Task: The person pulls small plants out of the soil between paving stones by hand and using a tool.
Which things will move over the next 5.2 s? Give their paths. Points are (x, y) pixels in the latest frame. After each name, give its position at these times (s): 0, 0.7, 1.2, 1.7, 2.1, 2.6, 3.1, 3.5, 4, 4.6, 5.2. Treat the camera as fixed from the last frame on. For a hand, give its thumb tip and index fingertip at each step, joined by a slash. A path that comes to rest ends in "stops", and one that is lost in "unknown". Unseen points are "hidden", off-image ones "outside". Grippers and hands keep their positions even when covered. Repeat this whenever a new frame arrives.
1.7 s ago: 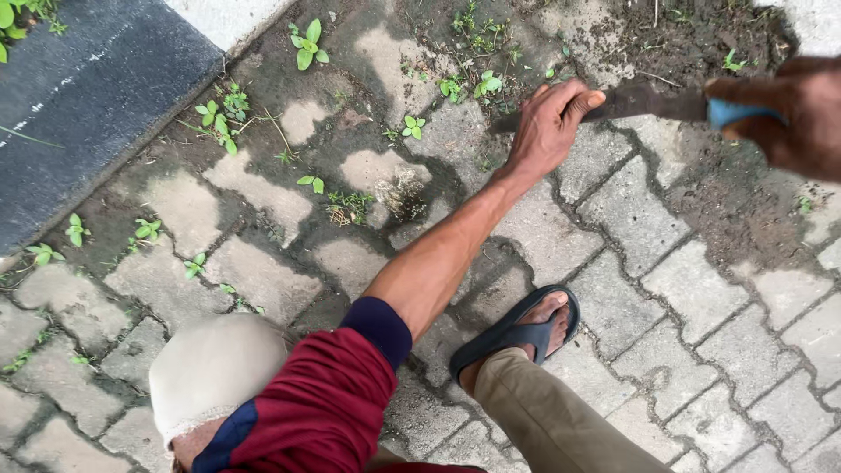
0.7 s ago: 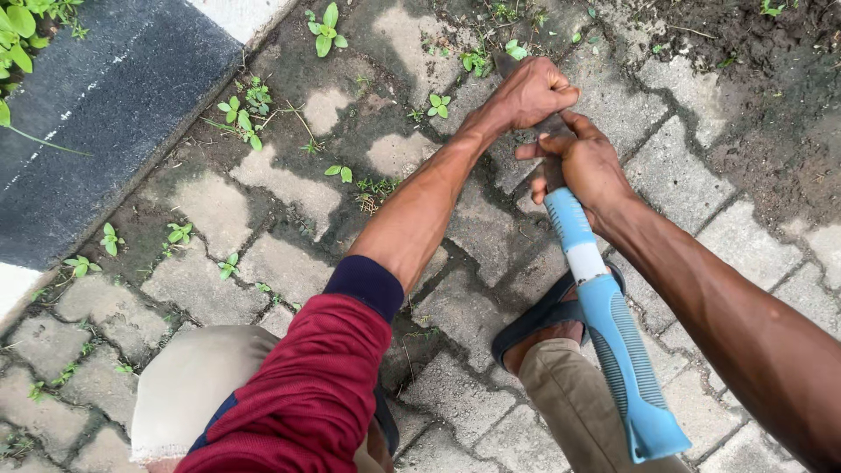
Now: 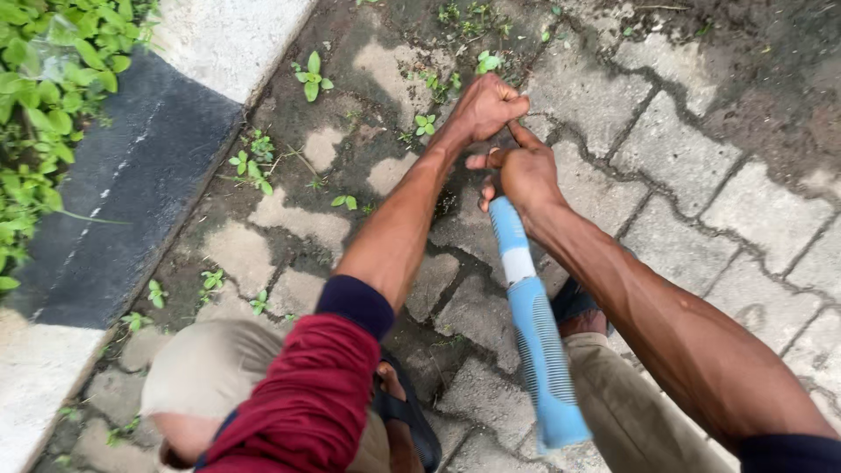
machete with blue handle: (507, 226) (477, 246) (517, 249) (517, 245) (521, 260) (499, 263) (478, 268) (491, 288) (529, 200) (528, 245) (561, 234)
left hand: (521, 105)/(499, 121) (510, 127)/(488, 142) (514, 119)/(492, 136) (519, 117)/(497, 136) (508, 135)/(490, 150) (502, 140)/(487, 158) (488, 144)/(466, 161) (478, 164)/(461, 183) (463, 123)/(470, 154) (472, 173)/(478, 185) (491, 183)/(500, 182)
right hand: (497, 157)/(510, 123) (482, 196)/(485, 155) (495, 194)/(498, 155) (498, 184)/(507, 144) (486, 203)/(496, 164) (476, 203)/(470, 168) (460, 212)/(462, 170) (454, 234)/(455, 187) (516, 198)/(475, 168) (508, 234)/(477, 193) (519, 232)/(502, 203)

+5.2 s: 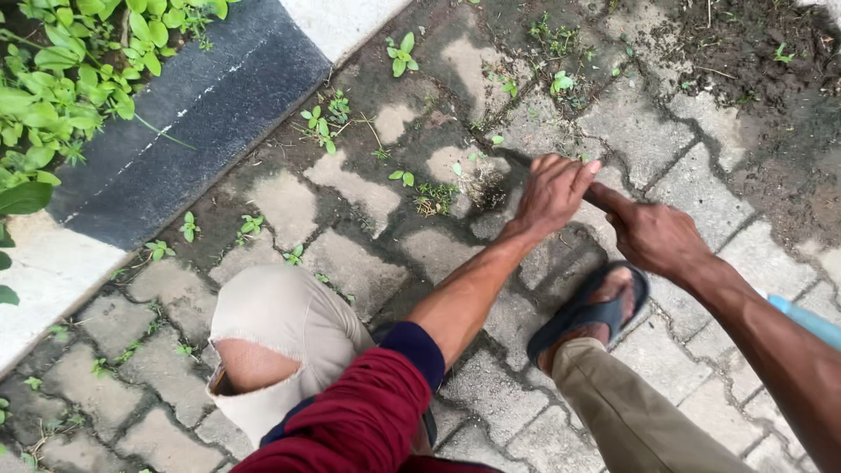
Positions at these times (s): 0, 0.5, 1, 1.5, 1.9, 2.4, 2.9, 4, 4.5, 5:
machete with blue handle: (650, 226) (510, 143) (485, 164) (518, 110) (522, 103) (535, 122) (523, 124) (540, 138) (474, 166) (442, 159)
left hand: (593, 167)/(589, 172) (495, 119)/(493, 119) (484, 145)/(486, 144) (514, 104)/(515, 107) (525, 91)/(528, 96) (528, 123)/(537, 123) (539, 128)/(534, 121) (531, 140)/(534, 136) (472, 161)/(476, 160) (432, 152)/(444, 161)
right hand: (611, 218)/(593, 189) (510, 91)/(530, 59) (475, 94)/(473, 57) (521, 45)/(532, 10) (520, 23)/(507, 27) (517, 81)/(510, 42) (505, 113)/(472, 87) (502, 121)/(474, 92) (446, 130)/(442, 118) (417, 116)/(423, 116)

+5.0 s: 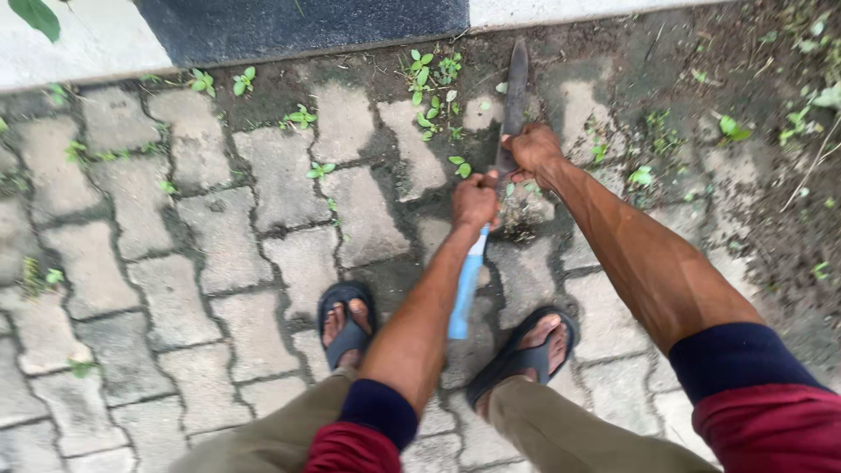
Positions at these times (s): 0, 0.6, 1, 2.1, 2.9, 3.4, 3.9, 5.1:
machete with blue handle: (495, 184) (429, 252) (454, 234) (454, 241) (448, 249) (449, 269) (488, 258) (488, 256)
left hand: (494, 173)/(496, 187) (456, 230)/(450, 216) (449, 222)/(455, 222) (454, 237)/(453, 234) (447, 244)/(445, 237) (447, 275)/(448, 266) (478, 265)/(481, 264) (483, 252)/(490, 253)
right hand: (505, 135)/(508, 140) (432, 199)/(432, 178) (446, 179)/(456, 143) (443, 194)/(454, 159) (441, 203)/(452, 156) (438, 228)/(449, 196) (501, 215)/(520, 190) (479, 208)/(484, 169)

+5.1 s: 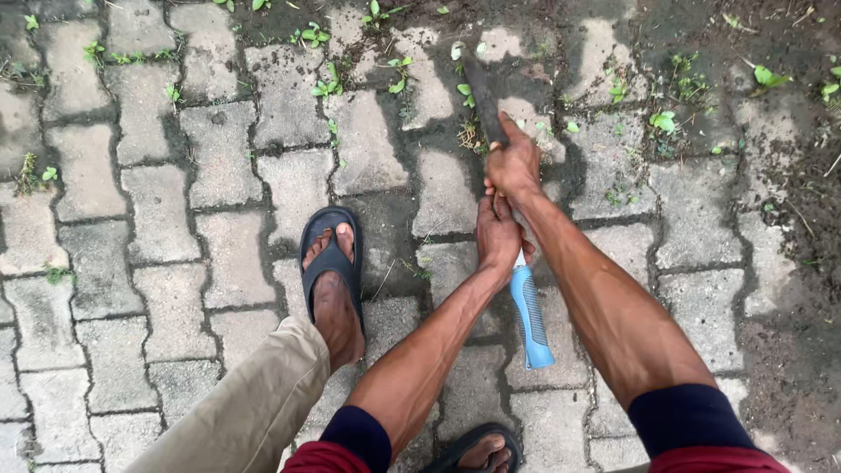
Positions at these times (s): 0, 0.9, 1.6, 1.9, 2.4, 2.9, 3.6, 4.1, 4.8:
machete with blue handle: (506, 204) (540, 210) (523, 210) (495, 225) (511, 221) (498, 238) (469, 281) (437, 293) (444, 278)
left hand: (500, 196)/(509, 201) (539, 205)/(534, 202) (533, 205)/(520, 200) (508, 212)/(497, 203) (519, 214)/(508, 201) (515, 242)/(508, 231) (462, 304)/(458, 284) (446, 301)/(437, 284) (453, 276)/(446, 263)
right hand: (498, 152)/(505, 112) (564, 164)/(592, 134) (542, 161)/(565, 138) (514, 168)/(535, 141) (531, 160)/(552, 136) (513, 187)/(537, 160) (479, 253)/(513, 220) (442, 240)/(458, 205) (437, 226)/(446, 180)

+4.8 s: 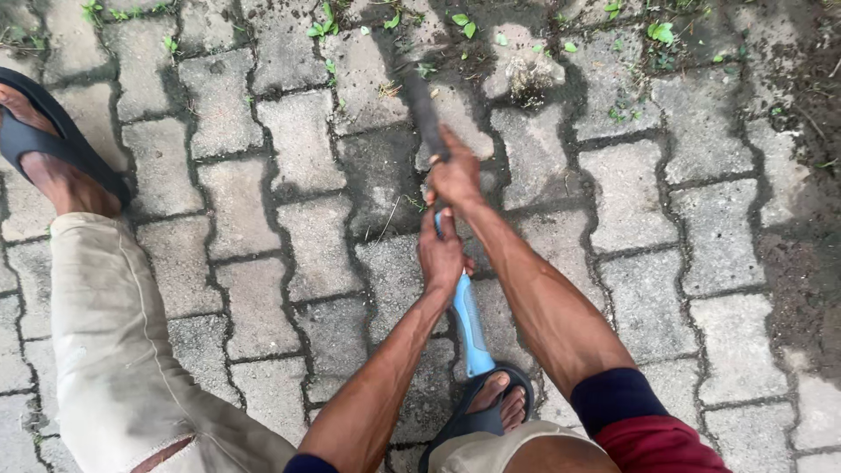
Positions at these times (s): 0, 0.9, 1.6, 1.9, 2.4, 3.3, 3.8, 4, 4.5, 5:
machete with blue handle: (445, 217) (475, 192) (477, 236) (475, 238) (459, 235) (448, 200) (390, 171) (423, 141) (418, 89) (412, 82)
left hand: (453, 209)/(447, 202) (472, 194)/(466, 184) (478, 238)/(467, 222) (476, 233)/(464, 216) (462, 241)/(451, 224) (457, 214)/(439, 204) (403, 173)/(388, 168) (421, 154)/(403, 129) (410, 99)/(409, 93) (410, 88)/(408, 83)
right hand: (435, 166)/(442, 119) (492, 142)/(511, 115) (478, 191)/(496, 151) (475, 196)/(486, 146) (462, 190)/(478, 153) (453, 157)/(464, 130) (370, 133)/(364, 95) (440, 94)/(455, 75) (425, 53)/(438, 8) (412, 38)/outside

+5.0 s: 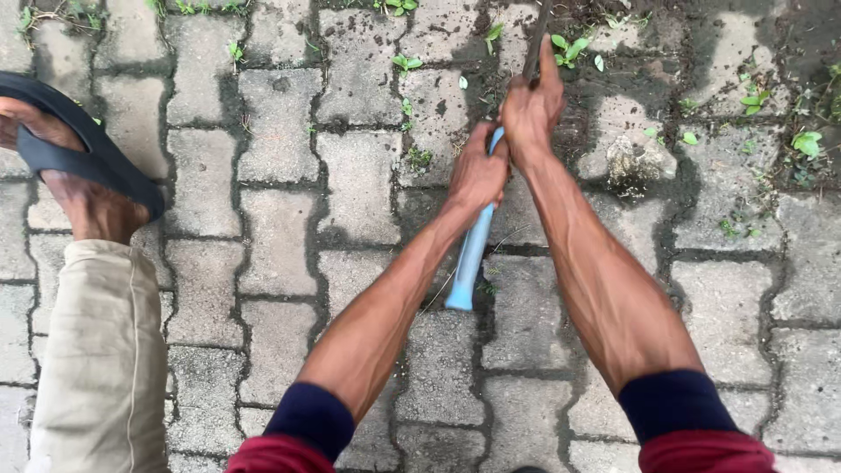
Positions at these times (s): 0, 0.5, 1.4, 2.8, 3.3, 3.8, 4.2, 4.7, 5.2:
machete with blue handle: (503, 131) (499, 240) (496, 266) (469, 253) (474, 259) (498, 267) (531, 328) (476, 316) (453, 287)
left hand: (502, 141)/(499, 132) (503, 235)/(497, 225) (498, 267)/(507, 265) (458, 250)/(470, 284) (462, 258)/(474, 299) (484, 273)/(504, 284) (518, 332)/(536, 345) (484, 312)/(503, 311) (454, 285)/(473, 288)
right hand: (515, 81)/(540, 31) (483, 189)/(486, 136) (489, 211)/(492, 171) (455, 214)/(471, 167) (447, 223)/(474, 179) (473, 234)/(507, 195) (505, 292)/(536, 257) (454, 289)/(452, 251) (427, 254)/(432, 215)

